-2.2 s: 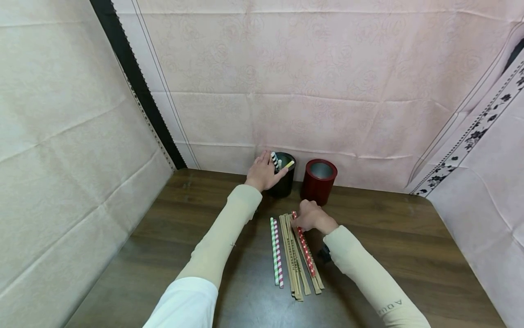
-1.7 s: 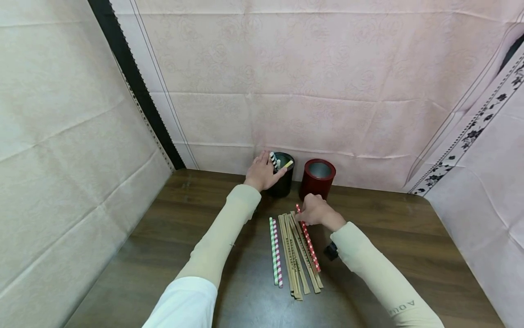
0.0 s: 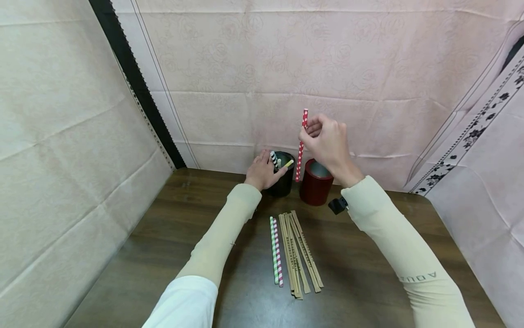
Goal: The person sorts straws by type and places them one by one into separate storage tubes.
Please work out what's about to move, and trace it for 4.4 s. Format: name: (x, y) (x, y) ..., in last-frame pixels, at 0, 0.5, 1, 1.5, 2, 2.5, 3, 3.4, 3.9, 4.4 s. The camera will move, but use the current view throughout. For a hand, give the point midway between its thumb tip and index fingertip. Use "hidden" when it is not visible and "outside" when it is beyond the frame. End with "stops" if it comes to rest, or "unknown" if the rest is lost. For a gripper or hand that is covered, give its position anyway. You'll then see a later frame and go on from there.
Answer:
red polka-dot straw: (301, 145) (294, 129) (291, 137) (292, 156) stops
right hand: (302, 128) (297, 112) (293, 120) (290, 129) (291, 142) (284, 163) (282, 188) (281, 205) (279, 222) (278, 234)

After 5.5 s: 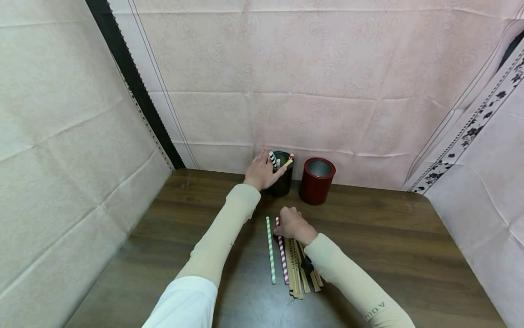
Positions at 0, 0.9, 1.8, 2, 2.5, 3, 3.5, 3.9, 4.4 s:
pink and white striped straw: (282, 251) (288, 246) (306, 210) (306, 196) (301, 154) (293, 130) (285, 138) (284, 145) (274, 158)
right hand: (277, 232) (281, 228) (299, 188) (300, 175) (301, 136) (294, 114) (287, 122) (283, 131) (283, 133)

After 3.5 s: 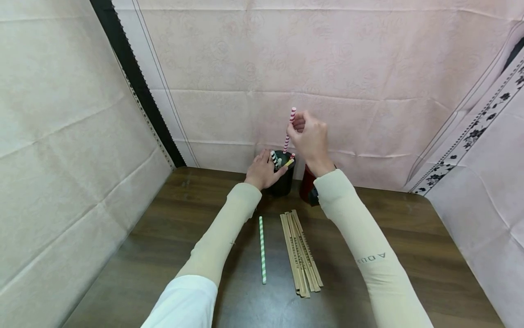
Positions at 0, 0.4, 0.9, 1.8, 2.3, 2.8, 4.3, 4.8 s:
pink and white striped straw: (287, 138) (286, 144) (276, 158) stops
green and white striped straw: (262, 250) (262, 250) (262, 250) (262, 250) (262, 250) (262, 250) (270, 248) (279, 245)
right hand: (289, 121) (285, 130) (285, 133) (275, 183) (268, 212) (263, 233) (263, 233) (272, 232)

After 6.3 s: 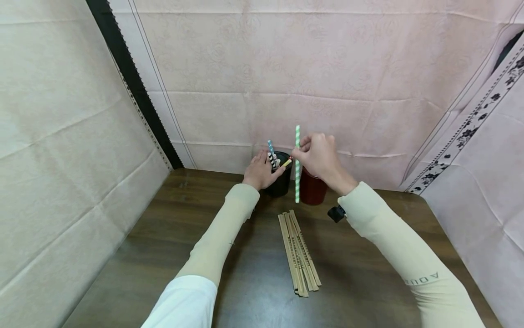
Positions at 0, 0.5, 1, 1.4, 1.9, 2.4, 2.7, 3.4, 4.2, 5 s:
green and white striped straw: (297, 164) (293, 131) (285, 133) (282, 142) (277, 155) stops
right hand: (295, 148) (294, 119) (285, 121) (281, 132) (292, 132) (309, 133) (316, 146) (318, 164) unknown

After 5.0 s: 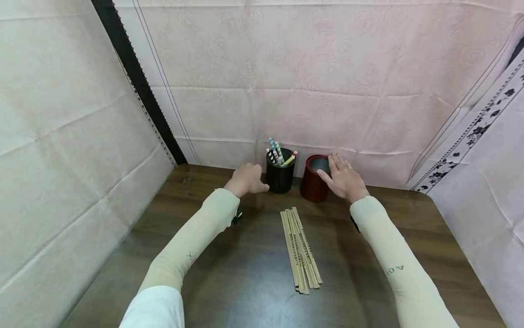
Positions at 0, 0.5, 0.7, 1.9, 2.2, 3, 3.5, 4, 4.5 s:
brown paper-wrapped straw: (289, 251) (289, 251) (289, 251) (289, 252) (289, 251) (280, 241) (279, 223) (284, 195) (300, 160)
left hand: (262, 184) (270, 208) (275, 215) (287, 225) (288, 224) (286, 215) (282, 198) (286, 172) (301, 136)

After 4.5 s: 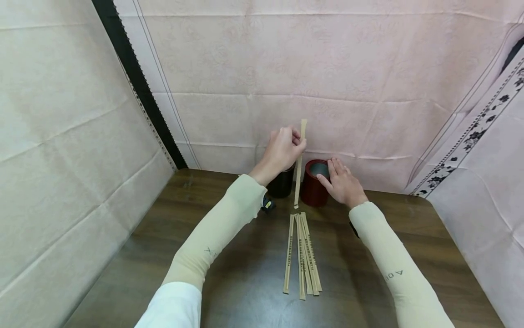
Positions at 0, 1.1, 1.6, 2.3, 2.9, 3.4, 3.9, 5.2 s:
brown paper-wrapped straw: (300, 164) (313, 146) (313, 170) stops
brown paper-wrapped straw: (289, 253) (289, 253) (289, 253) (289, 253) (289, 253) (289, 253) (289, 254) (282, 239)
left hand: (301, 140) (310, 130) (311, 144) (302, 170) (289, 208) (288, 223) (291, 225) (283, 214)

